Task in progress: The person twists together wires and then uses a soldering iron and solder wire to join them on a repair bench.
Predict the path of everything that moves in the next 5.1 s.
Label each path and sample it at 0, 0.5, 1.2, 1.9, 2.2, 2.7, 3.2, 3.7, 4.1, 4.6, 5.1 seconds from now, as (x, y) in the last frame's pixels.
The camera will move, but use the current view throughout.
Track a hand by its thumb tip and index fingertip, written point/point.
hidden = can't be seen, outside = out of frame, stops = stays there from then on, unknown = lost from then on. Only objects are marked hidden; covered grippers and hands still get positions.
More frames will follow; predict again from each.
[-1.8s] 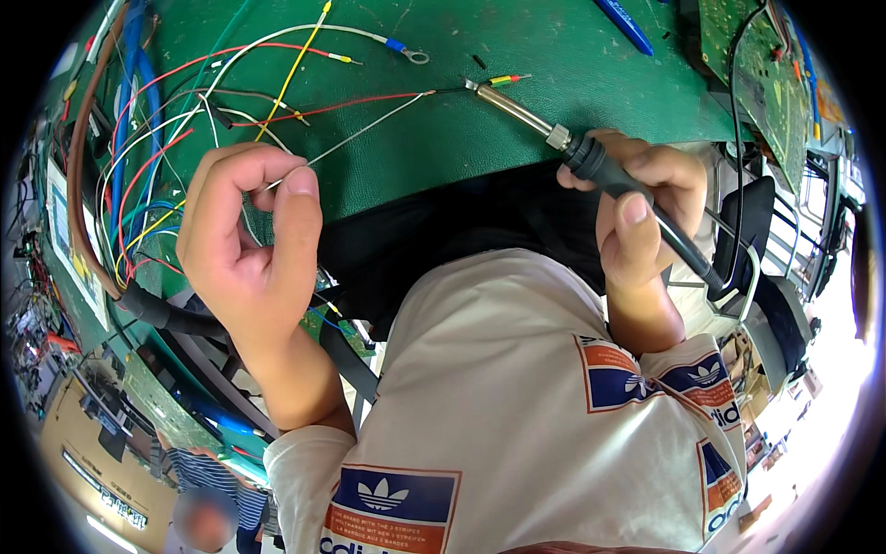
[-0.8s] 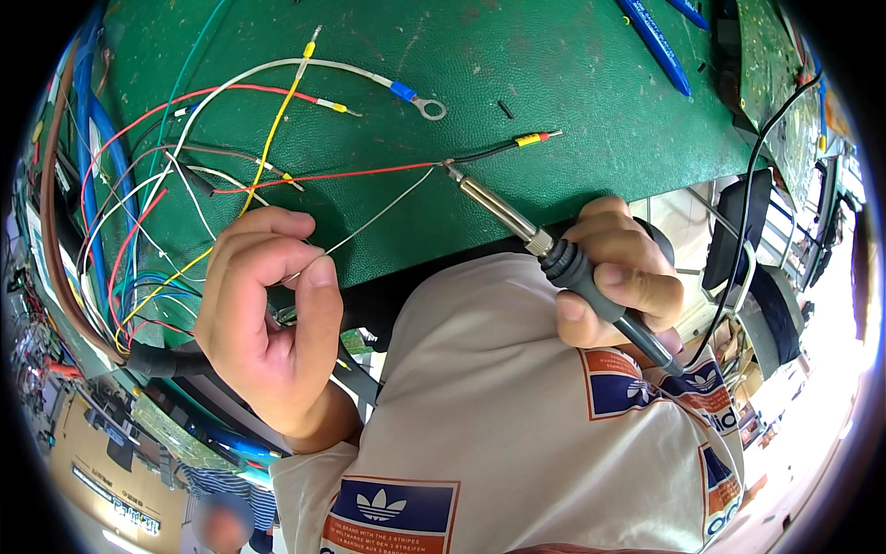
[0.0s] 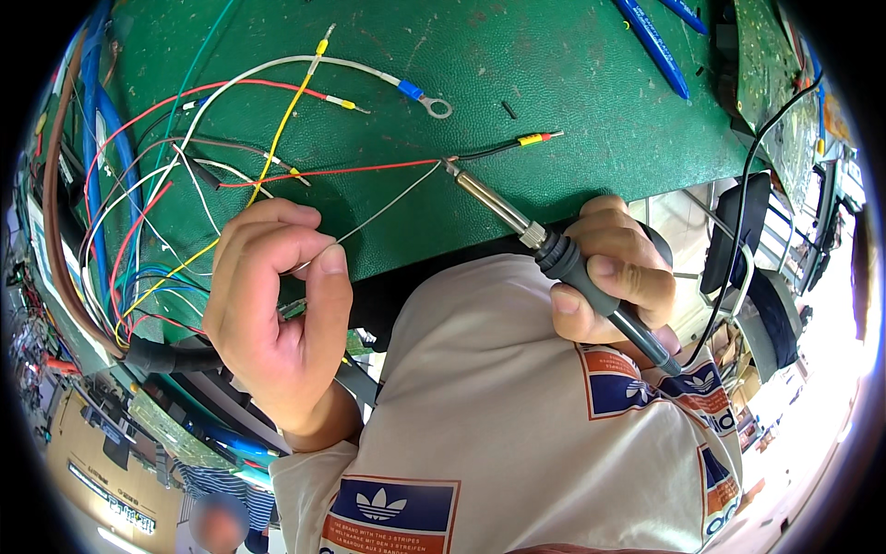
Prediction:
soldering iron with grey handle: (562, 259) (564, 257) (563, 256) (560, 256) (560, 257) (559, 255) (561, 257) (559, 259) (561, 260) (570, 261) (599, 255)
thin silver solder wire: (377, 215) (381, 211) (384, 205) (385, 206) (386, 206) (387, 203) (362, 187) (366, 187) (365, 186) (363, 186) (331, 159)
left hand: (330, 246)/(320, 238) (333, 241)/(325, 235) (338, 235)/(330, 233) (343, 235)/(336, 234) (343, 231)/(338, 234) (346, 229)/(341, 232) (321, 227)/(310, 221) (323, 225)/(313, 219) (324, 225)/(311, 221) (323, 225)/(309, 220) (302, 232)/(309, 226)
right hand: (532, 293)/(596, 266) (535, 291)/(595, 267) (533, 286)/(595, 268) (532, 287)/(592, 267) (532, 288)/(590, 266) (530, 287)/(591, 268) (531, 286)/(592, 267) (529, 285)/(592, 272) (529, 288)/(596, 274) (535, 292)/(604, 271) (574, 300)/(640, 265)

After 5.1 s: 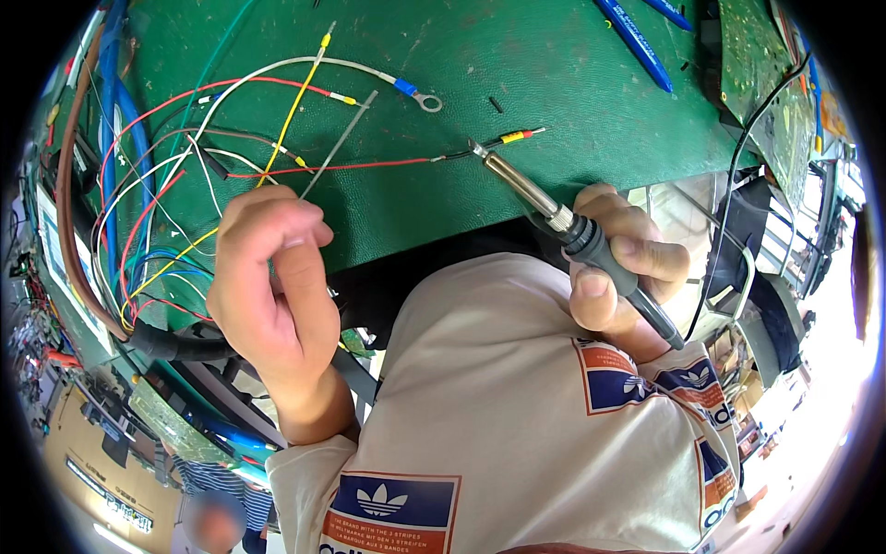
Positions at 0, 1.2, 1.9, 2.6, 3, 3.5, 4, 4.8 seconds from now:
soldering iron with grey handle: (586, 242) (657, 168) (654, 167) (635, 185) (584, 158) (582, 160) (569, 163) (565, 165)
thin silver solder wire: (334, 151) (370, 77) (293, 45) (330, 53) (354, 56) (373, 38) (379, 60) (388, 95)
red wire with spliced black lead: (385, 163) (396, 140) (367, 99) (377, 105) (394, 107) (417, 89) stops
left hand: (305, 217)/(311, 211) (338, 150)/(359, 123) (319, 122)/(312, 103) (332, 138)/(332, 114) (345, 134)/(352, 109) (346, 124)/(368, 87) unknown
right hand: (563, 287)/(626, 251) (638, 194)/(687, 184) (638, 198)/(685, 184) (606, 219)/(669, 201) (563, 192)/(618, 161) (560, 191)/(617, 166) (550, 191)/(600, 167) (546, 194)/(593, 170)

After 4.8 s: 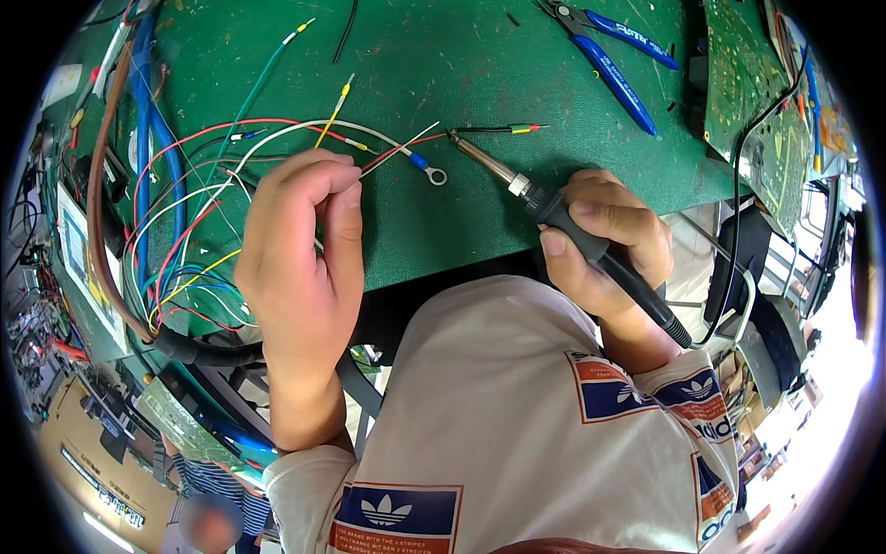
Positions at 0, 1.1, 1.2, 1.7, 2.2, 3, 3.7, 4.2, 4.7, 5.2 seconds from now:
soldering iron with grey handle: (550, 209) hidden hidden (547, 209) (573, 215) (574, 225) (560, 228) (574, 231) stops
thin silver solder wire: (397, 148) (402, 154) (404, 154) (390, 110) (387, 106) (388, 105) (390, 104) (392, 103) (427, 149) (431, 149)
red wire with spliced black lead: (418, 141) (418, 141) (418, 141) (418, 139) (420, 138) (426, 137) (428, 148) (429, 156) stops
left hand: (345, 183)/(342, 168) (359, 177)/(359, 166) (357, 177)/(358, 165) (362, 172)/(379, 144) (371, 158)/(375, 136) (369, 161)/(373, 137) unknown

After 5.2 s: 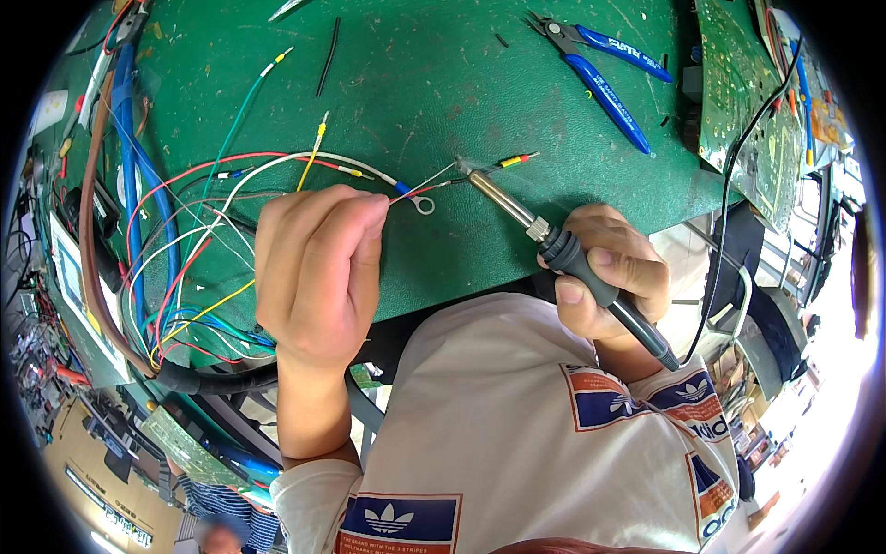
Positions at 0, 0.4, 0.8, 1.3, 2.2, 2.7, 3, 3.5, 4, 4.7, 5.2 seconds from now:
soldering iron with grey handle: (565, 253) (562, 254) (559, 255) (568, 249) (550, 260) (547, 257) stops
thin silver solder wire: (419, 184) (419, 185) (419, 183) (378, 162) (384, 150) stops
left hand: (375, 207)/(372, 194) (379, 206)/(374, 192) (380, 205)/(374, 191) (353, 207)/(371, 184) (376, 193)/(374, 187) stops
right hand: (542, 286)/(592, 258) (542, 288)/(589, 257) (539, 293)/(588, 261) (545, 283)/(598, 252) (530, 285)/(577, 263) (528, 283)/(577, 263) (528, 279)/(575, 261) (524, 277)/(571, 264) (523, 277)/(570, 264) (524, 279)/(570, 269) (520, 277)/(564, 269)

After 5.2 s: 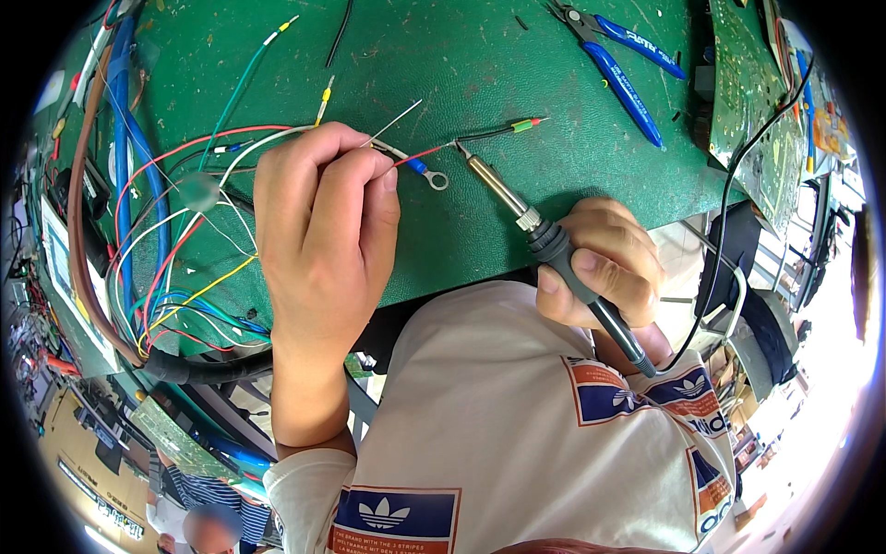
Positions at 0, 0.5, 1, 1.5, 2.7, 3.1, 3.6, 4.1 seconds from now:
soldering iron with grey handle: (552, 247) (548, 244) (564, 242) (576, 243) (587, 243) (592, 241) (591, 241) (574, 243)
right hand: (530, 264)/(578, 257) (527, 261)/(576, 255) (535, 265)/(591, 251) (546, 271)/(605, 251) (554, 275)/(618, 252) (573, 282)/(627, 250) (566, 282)/(625, 249) (543, 275)/(603, 251)

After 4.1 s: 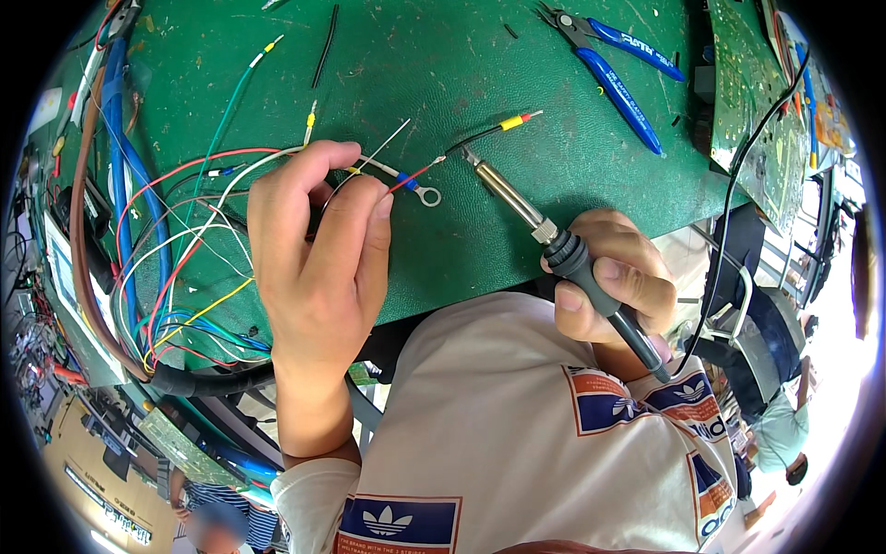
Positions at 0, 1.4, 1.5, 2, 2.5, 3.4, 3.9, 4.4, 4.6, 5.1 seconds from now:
soldering iron with grey handle: (570, 258) (573, 243) (571, 241) (564, 234) (560, 235) (555, 238) (582, 228) (594, 227) (594, 228) (571, 246)
thin silver solder wire: (381, 147) (378, 149) (380, 146) (401, 161) (408, 166) (407, 166) (373, 146) (381, 155) (381, 155) (379, 145)
red wire with spliced black lead: (413, 176) (429, 191) (407, 200) (407, 200) (407, 200) (407, 200) (407, 200) (423, 196) (420, 191) (415, 179)
left hand: (378, 196)/(373, 183) (381, 197)/(377, 183) (373, 192)/(369, 174) (361, 189)/(353, 178) (368, 191)/(362, 182) (369, 193)/(365, 181) (344, 197)/(360, 182) (380, 213)/(381, 199) (378, 203)/(377, 191) (377, 194)/(374, 184)
right hand: (540, 289)/(599, 266) (549, 275)/(604, 249) (546, 269)/(601, 243) (542, 262)/(594, 238) (537, 262)/(589, 238) (533, 268)/(580, 242) (554, 261)/(611, 239) (568, 260)/(625, 241) (567, 263)/(627, 242) (549, 276)/(600, 248)

